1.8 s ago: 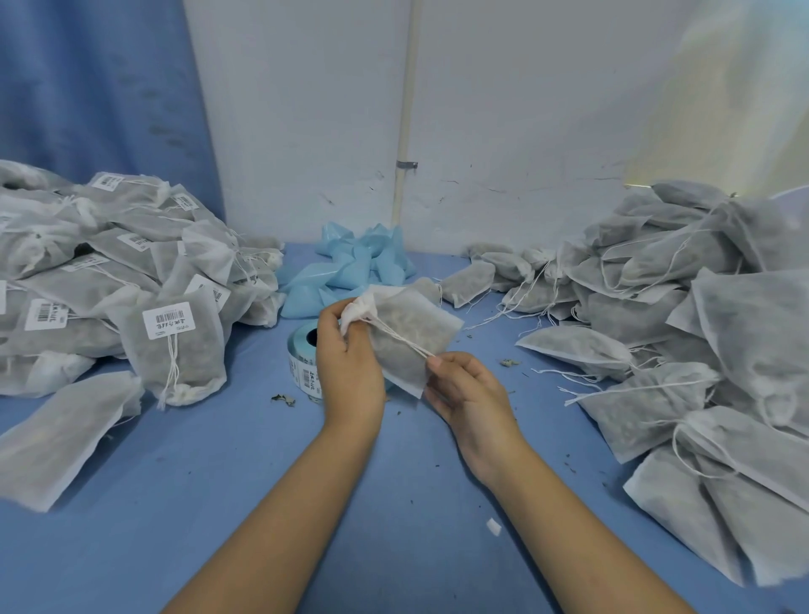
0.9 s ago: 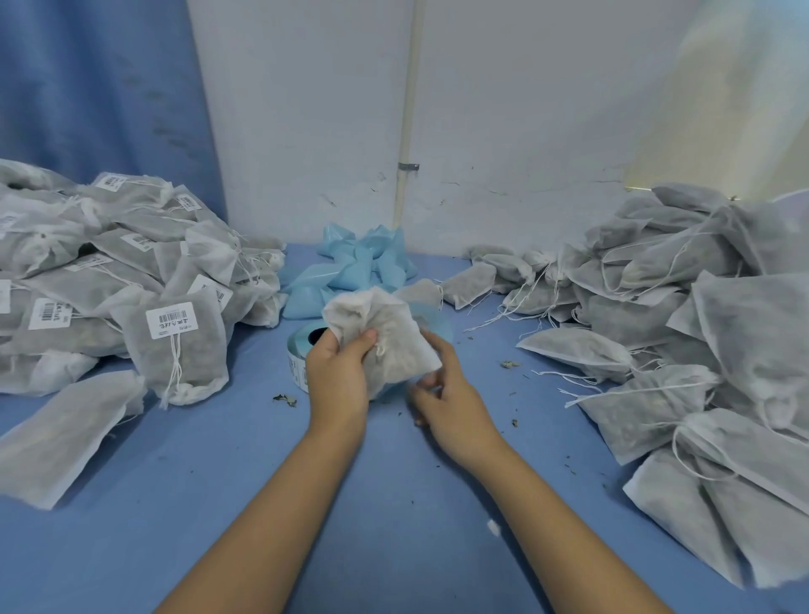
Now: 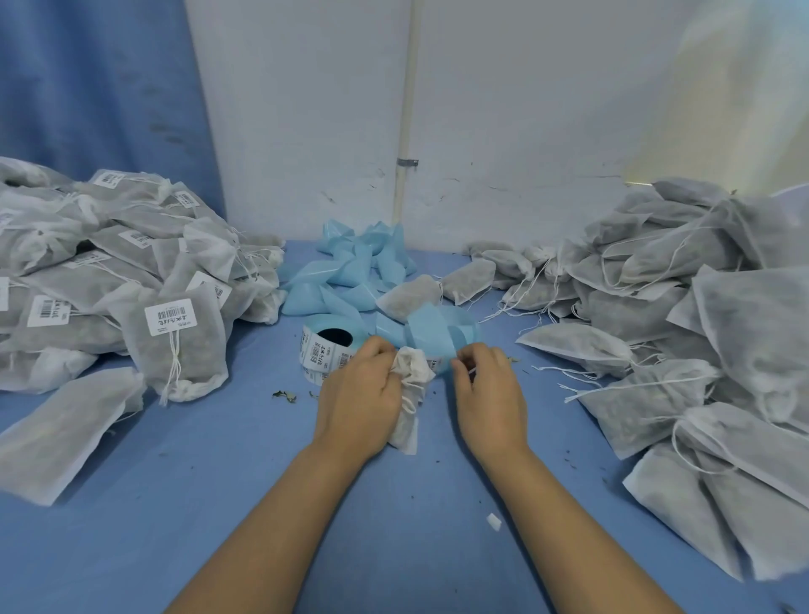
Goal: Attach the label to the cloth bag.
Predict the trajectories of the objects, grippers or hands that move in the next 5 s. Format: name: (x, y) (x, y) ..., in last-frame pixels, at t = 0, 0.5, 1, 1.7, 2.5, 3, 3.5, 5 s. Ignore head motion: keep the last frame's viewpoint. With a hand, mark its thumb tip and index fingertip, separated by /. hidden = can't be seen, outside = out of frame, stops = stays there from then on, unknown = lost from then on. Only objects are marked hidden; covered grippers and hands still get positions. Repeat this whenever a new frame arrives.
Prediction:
white drawstring cloth bag: (408, 396) (420, 408) (419, 403) (420, 406) (419, 405) (420, 405) (414, 389) (386, 313)
white barcode label: hidden hidden hidden hidden hidden hidden (469, 346) (421, 346)
left hand: (385, 365)/(395, 364) (408, 390)/(440, 373) (408, 383)/(437, 366) (410, 389)/(444, 380) (410, 388)/(440, 364) (409, 387)/(439, 364) (396, 376)/(419, 355) (382, 317)/(373, 290)
right hand: (459, 357)/(457, 355) (432, 377)/(428, 350) (441, 358)/(438, 352) (448, 359)/(440, 355) (435, 367)/(435, 355) (444, 356)/(437, 356) (492, 349)/(487, 345) (406, 355)/(401, 360)

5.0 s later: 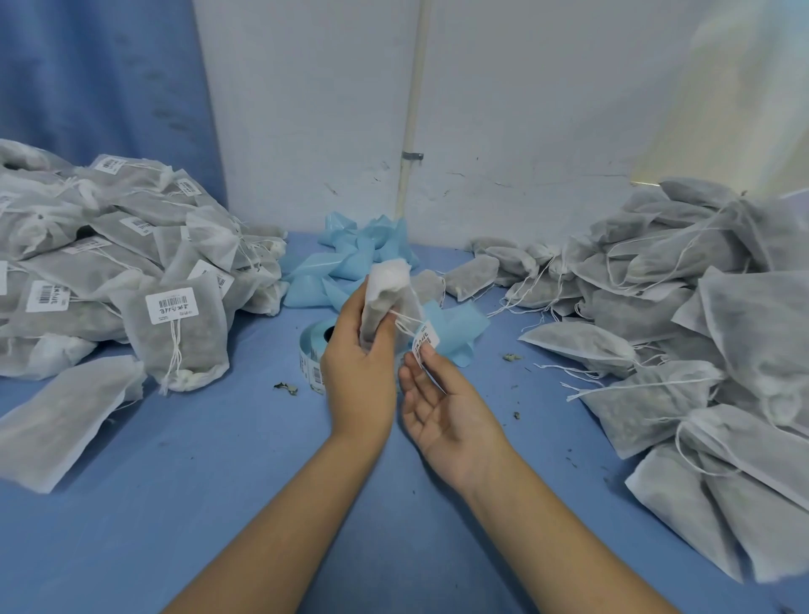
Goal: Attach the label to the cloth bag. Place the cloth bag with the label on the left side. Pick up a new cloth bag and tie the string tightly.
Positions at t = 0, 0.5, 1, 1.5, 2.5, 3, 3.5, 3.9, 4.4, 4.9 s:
white drawstring cloth bag: (391, 306) (415, 308) (420, 318) (463, 314) hidden hidden hidden hidden hidden hidden
white drawstring cloth bag: (582, 346) (582, 346) (582, 346) (582, 346) (582, 346) (585, 343) (514, 295) (418, 304) (457, 310) (497, 319)
white barcode label: (425, 341) (424, 347) (414, 365) (444, 338) hidden hidden hidden hidden hidden hidden
left hand: (387, 310)/(378, 284) (413, 307)/(417, 308) (416, 307)/(412, 327) (444, 329)/(449, 328) (383, 269)/(396, 267) (432, 312)/(453, 313) (430, 327)/(441, 320) (404, 294)/(404, 296) (398, 288)/(431, 320) (425, 355)/(426, 332)
right hand: (410, 349)/(404, 355) (416, 343)/(404, 351) (419, 342)/(410, 354) (459, 330)/(460, 335) (465, 354)/(472, 331) (547, 351)/(567, 333) (505, 342)/(510, 308) (448, 343)/(444, 318) (471, 338)/(472, 337) (488, 335)/(490, 345)

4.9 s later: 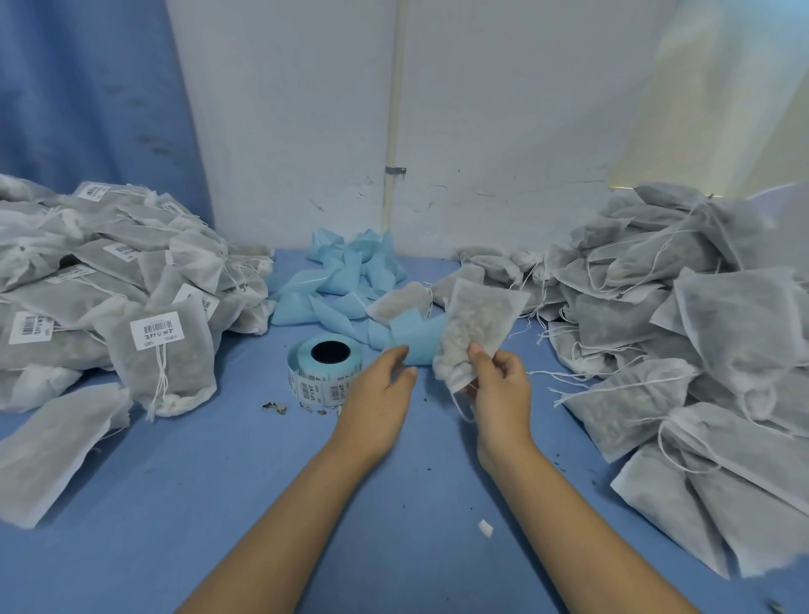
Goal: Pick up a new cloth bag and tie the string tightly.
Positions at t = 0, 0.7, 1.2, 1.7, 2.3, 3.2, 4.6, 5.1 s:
white drawstring cloth bag: (478, 329) (459, 357) (455, 348) (461, 344) (468, 333) (468, 342) (445, 344) (435, 345)
left hand: (412, 367)/(412, 345) (410, 370)/(420, 370) (426, 401)/(438, 384) (420, 371)/(419, 377) (433, 370)/(446, 365) (444, 376)/(449, 381) (427, 353)/(437, 359) (415, 348)/(424, 354)
right hand: (473, 345)/(476, 354) (436, 354)/(412, 382) (430, 373)/(424, 373) (445, 361)/(439, 369) (450, 374)/(442, 359) (455, 356)/(450, 338) (446, 356)/(440, 357) (448, 353)/(447, 355)

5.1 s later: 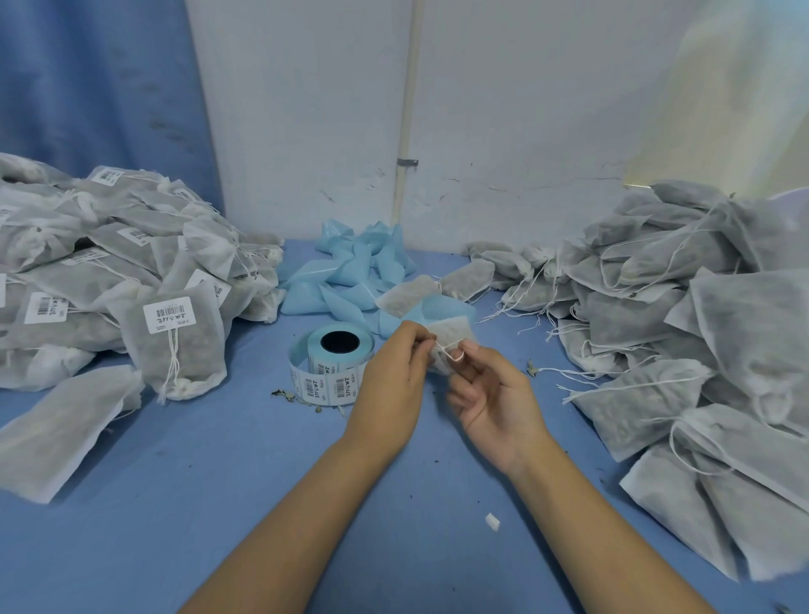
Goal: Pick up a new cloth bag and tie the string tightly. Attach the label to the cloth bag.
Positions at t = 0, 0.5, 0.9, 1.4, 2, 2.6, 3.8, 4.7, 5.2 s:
white drawstring cloth bag: (449, 337) (454, 339) (449, 320) (427, 320) (425, 322) (400, 312) (386, 403) (391, 404) (407, 369)
left hand: (426, 340)/(434, 347) (423, 373)/(452, 328) (427, 329)/(423, 327) (383, 293)/(384, 283) (427, 320)/(383, 273) (397, 296)/(393, 292) (376, 379)/(369, 377) (378, 386)/(378, 388) (396, 358)/(403, 318)
right hand: (459, 346)/(458, 348) (471, 344)/(470, 348) (483, 348)/(487, 344) (447, 339)/(455, 337) (441, 345)/(444, 344) (394, 398)/(403, 360) (447, 365)/(452, 346) (440, 353)/(435, 353) (464, 349)/(461, 341)

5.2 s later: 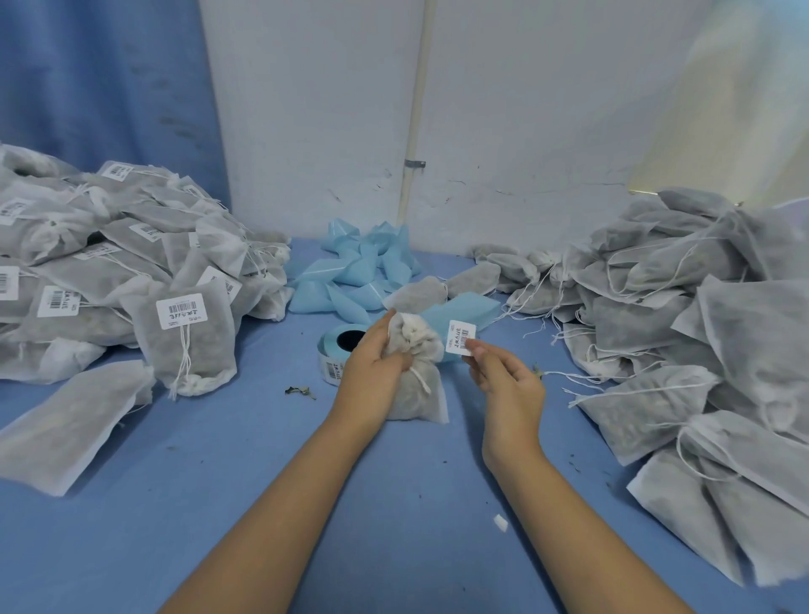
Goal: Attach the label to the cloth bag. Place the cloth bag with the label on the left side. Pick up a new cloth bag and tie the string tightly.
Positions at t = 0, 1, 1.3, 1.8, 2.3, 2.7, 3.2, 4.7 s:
white drawstring cloth bag: (416, 370) (411, 312) (410, 321) (439, 326) (437, 317) (113, 178) stops
white drawstring cloth bag: (416, 296) (416, 296) (416, 296) (416, 296) (416, 296) (416, 296) (411, 289) (462, 320)
blue roll of barcode labels: (341, 353) (341, 353) (341, 353) (341, 353) (341, 353) (341, 353) (341, 353) (351, 340)
white barcode label: (460, 337) (426, 351) (416, 356) (443, 349) (444, 338) hidden hidden hidden
left hand: (405, 358)/(412, 319) (409, 315)/(398, 283) (407, 304)/(402, 293) (436, 337)/(439, 339) (438, 331)/(426, 360) (360, 281)/(365, 255) (360, 280)/(372, 263) (376, 353)/(373, 333)
right hand: (473, 351)/(470, 343) (421, 354)/(416, 356) (423, 350)/(437, 343) (452, 334)/(449, 334) (456, 324)/(447, 329) (423, 338)/(424, 318) (405, 321)/(406, 313) (438, 343)/(451, 303)

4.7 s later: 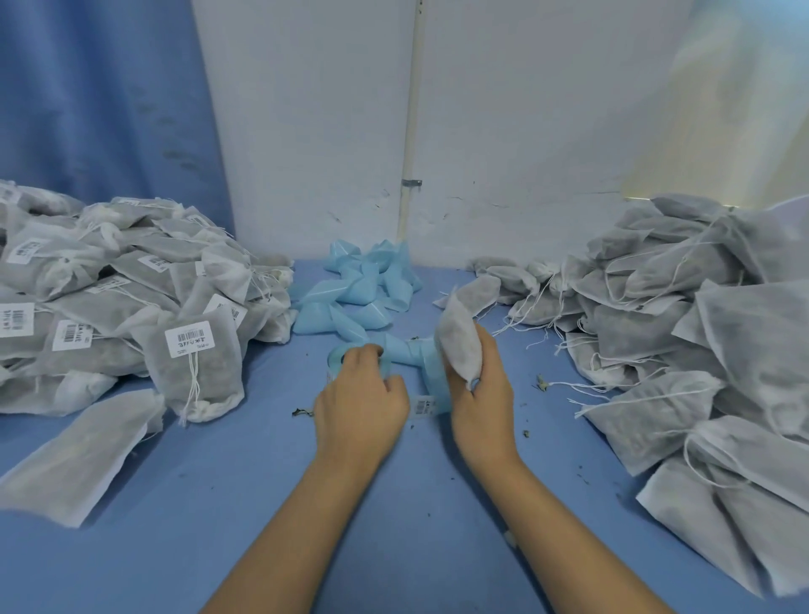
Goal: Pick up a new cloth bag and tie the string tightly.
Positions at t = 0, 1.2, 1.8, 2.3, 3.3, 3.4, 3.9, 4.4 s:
white drawstring cloth bag: (459, 339) (518, 353) (482, 366) (460, 363) (453, 341) (453, 341) (453, 338) (429, 326)
blue roll of barcode labels: (354, 361) (319, 369) stops
left hand: (381, 372)/(377, 352) (414, 402)/(432, 379) (421, 396)/(445, 371) (441, 380)/(432, 412) (439, 405)/(448, 376) (439, 405)/(454, 383) (411, 370)/(404, 375) (417, 356)/(429, 352)
right hand: (440, 360)/(451, 320) (507, 344)/(499, 337) (472, 354)/(452, 359) (470, 345)/(481, 353) (445, 373)/(439, 369) (448, 371)/(441, 367) (451, 362)/(450, 381) (442, 390)/(430, 335)

